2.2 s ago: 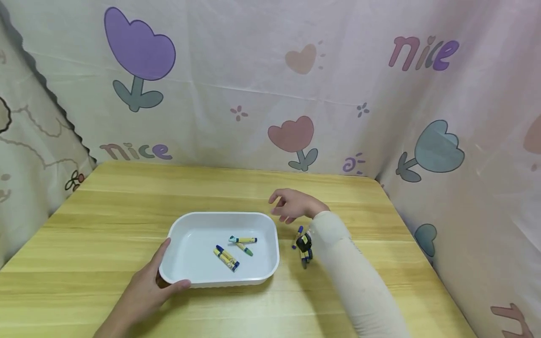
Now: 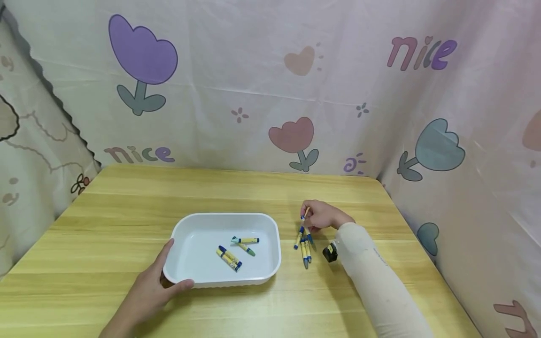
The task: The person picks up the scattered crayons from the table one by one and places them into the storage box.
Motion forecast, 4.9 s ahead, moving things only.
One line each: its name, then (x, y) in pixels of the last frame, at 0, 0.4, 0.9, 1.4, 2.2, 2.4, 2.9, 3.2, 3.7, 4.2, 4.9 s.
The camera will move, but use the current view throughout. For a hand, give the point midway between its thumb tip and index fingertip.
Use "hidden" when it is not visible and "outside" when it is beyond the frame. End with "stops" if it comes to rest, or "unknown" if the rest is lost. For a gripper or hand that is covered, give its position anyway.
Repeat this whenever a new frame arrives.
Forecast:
dark blue crayon with yellow wrapper: (307, 231) (301, 224) (282, 218) (263, 222) (245, 233) (246, 236) (238, 249) (236, 254) stops
right hand: (298, 223) (290, 218) (270, 212) (249, 216) (229, 229) (229, 233) (225, 239) (228, 232) (253, 212) (290, 217) (293, 234)

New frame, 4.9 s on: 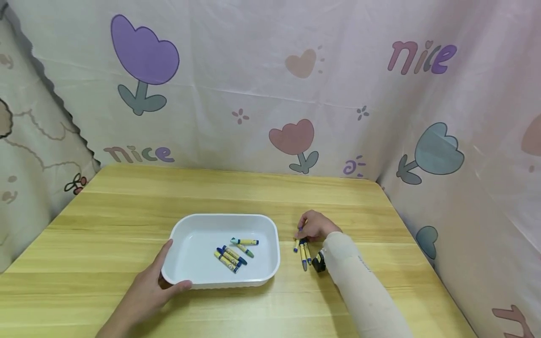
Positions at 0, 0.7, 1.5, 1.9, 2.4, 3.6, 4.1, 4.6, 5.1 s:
bright blue crayon with yellow wrapper: (298, 240) (299, 226) (286, 219) (279, 217) (269, 218) (247, 237) (246, 245) stops
right hand: (293, 235) (290, 219) (275, 213) (267, 211) (256, 211) (230, 237) (228, 235) (247, 219) (279, 219)

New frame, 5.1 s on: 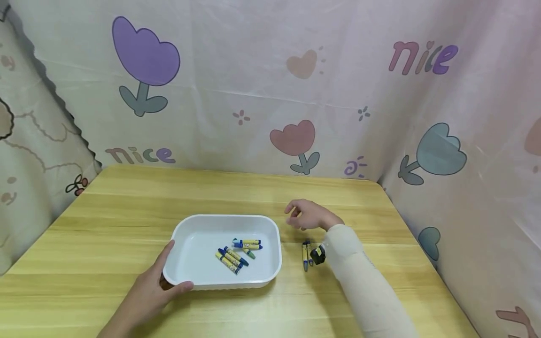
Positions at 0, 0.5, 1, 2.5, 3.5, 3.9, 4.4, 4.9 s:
light gray crayon with yellow wrapper: (309, 253) (309, 253) (309, 253) (307, 228) (278, 223) (265, 224) (247, 230) (232, 237)
right hand: (281, 220) (297, 234) (300, 243) (294, 219) (264, 215) (251, 217) (231, 227) (217, 235)

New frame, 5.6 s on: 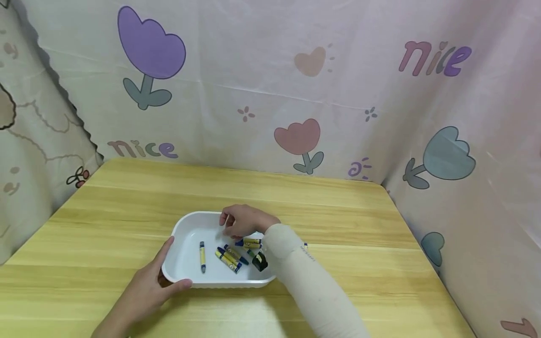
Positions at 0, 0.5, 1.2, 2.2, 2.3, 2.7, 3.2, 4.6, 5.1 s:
dark gray crayon with yellow wrapper: (307, 261) (307, 261) (307, 261) (306, 257) (306, 255) (304, 253) (298, 248) (270, 224) (249, 228)
right hand: (215, 233) (244, 216) (296, 219) (300, 248) (300, 246) (301, 248) (295, 241) (255, 216) (231, 222)

